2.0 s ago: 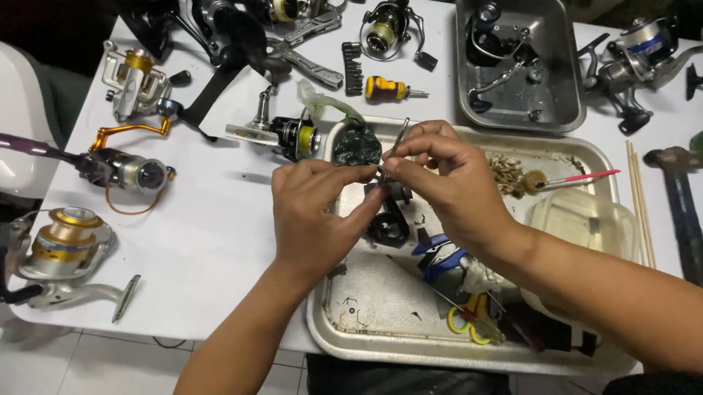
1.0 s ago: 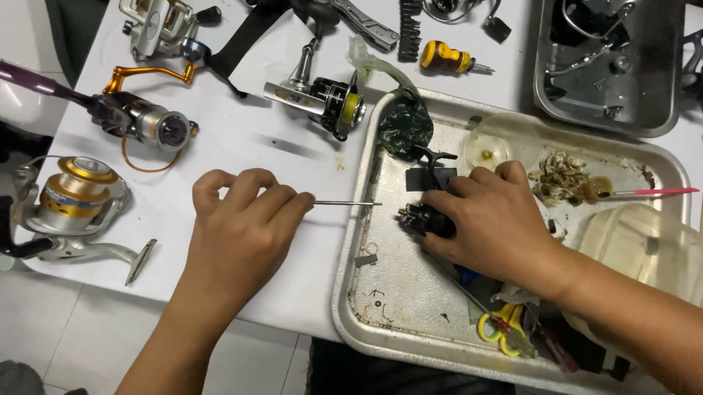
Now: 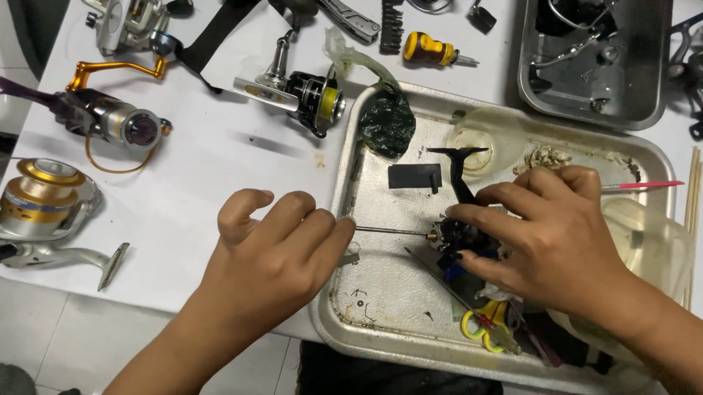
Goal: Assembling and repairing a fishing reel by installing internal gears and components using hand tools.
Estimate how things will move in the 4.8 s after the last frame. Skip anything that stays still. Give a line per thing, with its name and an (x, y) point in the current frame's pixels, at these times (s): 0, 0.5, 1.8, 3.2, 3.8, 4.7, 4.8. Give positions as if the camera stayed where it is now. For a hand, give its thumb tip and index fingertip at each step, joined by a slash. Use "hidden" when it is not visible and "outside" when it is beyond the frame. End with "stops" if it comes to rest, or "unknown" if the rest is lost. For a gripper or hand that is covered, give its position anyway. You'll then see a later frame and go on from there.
black fishing reel body: (461, 233) (468, 235) (490, 245) (509, 263) (509, 261) (525, 265) (522, 262)
thin steel reel shaft: (384, 230) (399, 234) (432, 229) (455, 232) (452, 213) (513, 249) (518, 246)
small silver slider block: hidden hidden hidden (513, 278) (514, 277) (531, 280) (528, 277)
left hand: (313, 206)/(328, 242) (335, 209)/(350, 239) (427, 246)/(420, 181) (480, 269)/(480, 228) (441, 211)/(442, 200) (510, 221)/(480, 243) (513, 217)/(485, 239)
right hand: (458, 252)/(455, 211) (464, 257)/(467, 214) (484, 262)/(497, 221) (522, 288)/(525, 251) (524, 287)/(528, 249) (540, 293)/(552, 253) (539, 290)/(548, 248)

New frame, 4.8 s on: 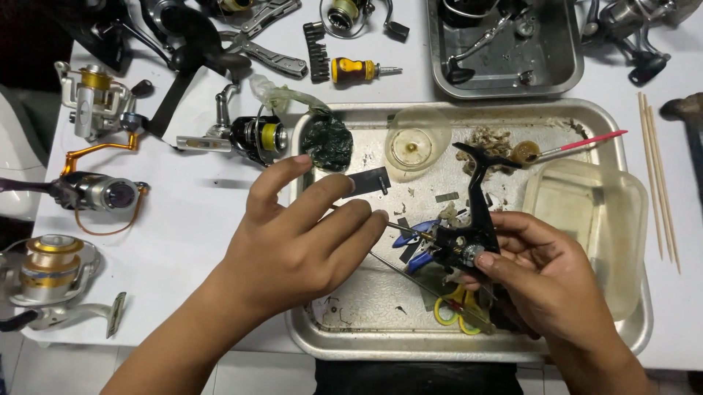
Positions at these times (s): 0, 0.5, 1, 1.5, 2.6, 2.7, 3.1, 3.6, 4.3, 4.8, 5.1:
black fishing reel body: (466, 241) (493, 192) (502, 168) (516, 156) (498, 171) (499, 171) (502, 171) (500, 169) stops
thin steel reel shaft: (391, 225) (440, 175) (429, 165) (441, 143) (426, 164) (428, 166) (433, 166) (437, 158) stops
small silver slider block: (471, 255) (507, 197) (512, 174) (524, 163) (510, 181) (512, 180) (510, 184) (510, 180) stops
left hand: (378, 201)/(366, 225) (425, 153)/(414, 178) (449, 151)/(445, 112) (406, 126)/(406, 127) (465, 189)/(459, 146) (466, 189)/(460, 151) (467, 192)/(458, 160) (404, 133)/(458, 131) (405, 129)/(458, 135) (417, 134)/(456, 135) (412, 134)/(455, 135)
right hand: (482, 264)/(485, 223) (518, 203)/(515, 159) (524, 180)/(516, 144) (537, 170)/(533, 132) (519, 188)/(511, 166) (518, 189)/(513, 165) (513, 182)/(517, 175) (520, 180)/(520, 171) (519, 181)/(519, 166) (516, 179)/(516, 164) (522, 183)/(519, 163)

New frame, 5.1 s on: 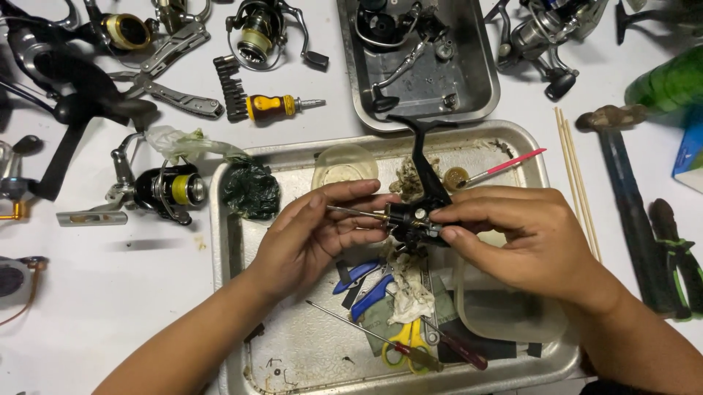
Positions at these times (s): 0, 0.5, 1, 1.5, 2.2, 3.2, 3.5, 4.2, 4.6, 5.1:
black fishing reel body: (418, 217) (418, 215) (415, 215) (414, 216) (403, 201) (531, 188) (521, 182) (420, 210) (443, 199) (424, 210)
thin steel reel shaft: (356, 212) (357, 214) (360, 217) (360, 218) (332, 204) (451, 165) (444, 158) (349, 209) (373, 190) (358, 206)
stained white rag: (410, 294) (410, 294) (410, 294) (410, 294) (410, 294) (371, 261) (287, 268) (315, 300) (316, 308) (324, 305)
small silver slider block: (433, 229) (431, 224) (429, 223) (428, 224) (416, 208) (543, 197) (534, 189) (427, 221) (450, 208) (433, 219)
left hand: (325, 195)/(375, 186) (326, 209)/(376, 182) (344, 214)/(380, 180) (342, 215)/(378, 181) (339, 238)/(367, 169) (361, 274)/(350, 271) (285, 287)/(282, 278) (298, 323)/(309, 314) (302, 307)/(317, 288) (306, 305)/(333, 274)
right hand: (443, 234)/(438, 214) (444, 230)/(441, 208) (443, 228)/(437, 207) (444, 227)/(438, 208) (431, 218)/(427, 179) (552, 206)/(542, 204) (539, 201)/(532, 202) (437, 224)/(446, 183) (463, 211)/(473, 167) (449, 228)/(453, 180)

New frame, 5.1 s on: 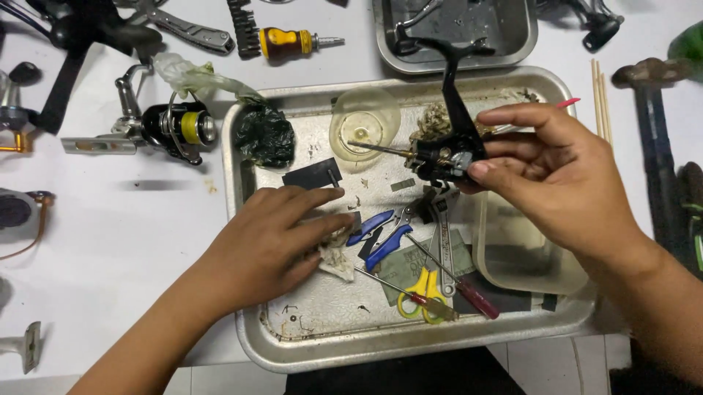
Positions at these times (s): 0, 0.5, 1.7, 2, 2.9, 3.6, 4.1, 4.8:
black fishing reel body: (450, 154) (385, 177) (382, 217) (383, 210) (378, 201) (369, 198) (362, 196) (359, 196)
thin steel reel shaft: (379, 148) (314, 170) (339, 167) (344, 173) (320, 158) (310, 155) (309, 158) (309, 162)
small silver slider block: (459, 163) (395, 183) (378, 233) (380, 222) (379, 209) (368, 205) (362, 207) (369, 210)
left hand: (320, 251)/(350, 219) (371, 211)/(374, 143) (358, 212)/(362, 221) (359, 208)/(355, 218) (355, 204)/(359, 197) (342, 197)/(366, 169) (345, 200)/(366, 173) (344, 203)/(368, 173)
right hand: (476, 173)/(485, 121) (410, 198)/(406, 169) (345, 158)/(355, 156) (328, 157)/(345, 166) (299, 143)/(313, 147) (380, 212)/(377, 185) (365, 210)/(369, 183) (375, 214)/(373, 182)

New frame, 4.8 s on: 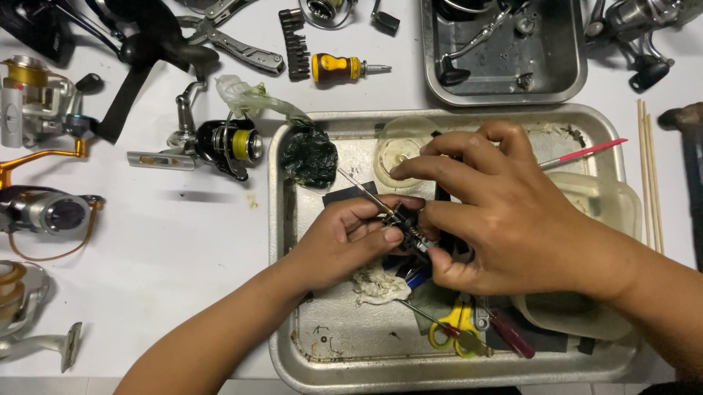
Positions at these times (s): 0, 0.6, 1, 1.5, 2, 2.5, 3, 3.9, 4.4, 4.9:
black fishing reel body: (411, 228) (431, 243) (431, 247) (431, 248) (417, 230) (414, 230) (395, 205) (353, 197) stops
thin steel reel shaft: (364, 191) (376, 202) (377, 208) (375, 205) (354, 186) (352, 187) (310, 165) (271, 171) (288, 174) (285, 174)
small silver slider block: (424, 245) (430, 253) (431, 257) (431, 257) (415, 232) (417, 235) (526, 192) (434, 233) (566, 183) (448, 293)
left hand: (398, 236)/(419, 204) (407, 248)/(390, 249) (409, 254)/(400, 253) (412, 253)/(392, 256) (399, 235)/(416, 203) (400, 235)/(415, 203) (362, 209)/(369, 200) (320, 203)/(326, 202) (320, 199)/(301, 214) (322, 200)/(335, 185)
right hand: (430, 249)/(430, 218) (383, 186)/(383, 186) (365, 196)/(371, 200) (354, 193)/(359, 197) (437, 236)/(437, 215) (420, 242)/(430, 220) (534, 204)/(526, 187) (436, 237)/(439, 237) (579, 190)/(552, 190) (454, 294)/(440, 292)

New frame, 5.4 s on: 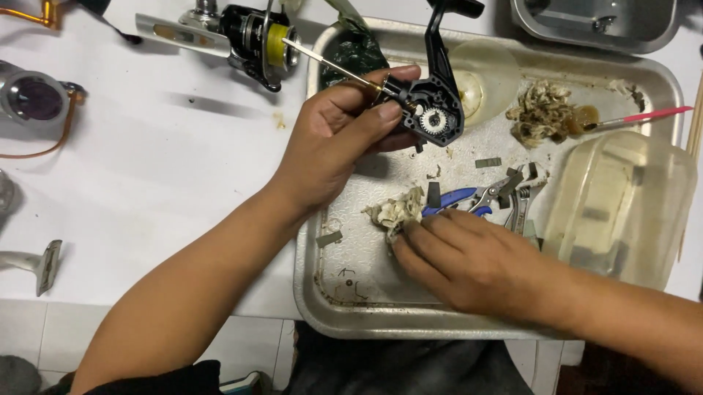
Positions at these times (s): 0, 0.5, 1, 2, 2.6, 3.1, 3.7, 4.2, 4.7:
black fishing reel body: (432, 110) (426, 99) (430, 97) (475, 153) (465, 150) (467, 149) (465, 150) stops
thin steel reel shaft: (333, 66) (333, 62) (334, 58) (396, 101) (392, 100) stops
tiny metal bushing: hidden hidden (446, 168) (516, 155) (472, 164) (467, 159) stops
left hand: (396, 108)/(413, 95) (385, 101)/(390, 105) (387, 102)/(391, 111) (451, 157)/(464, 127) stops
right hand: (412, 244)/(399, 241) (422, 161)/(437, 159) (458, 169)/(450, 161) (520, 169)/(505, 135) (485, 180)/(474, 160) (480, 172)/(464, 146) (482, 163)/(472, 149) (482, 171)/(472, 153) (477, 169)/(474, 148)

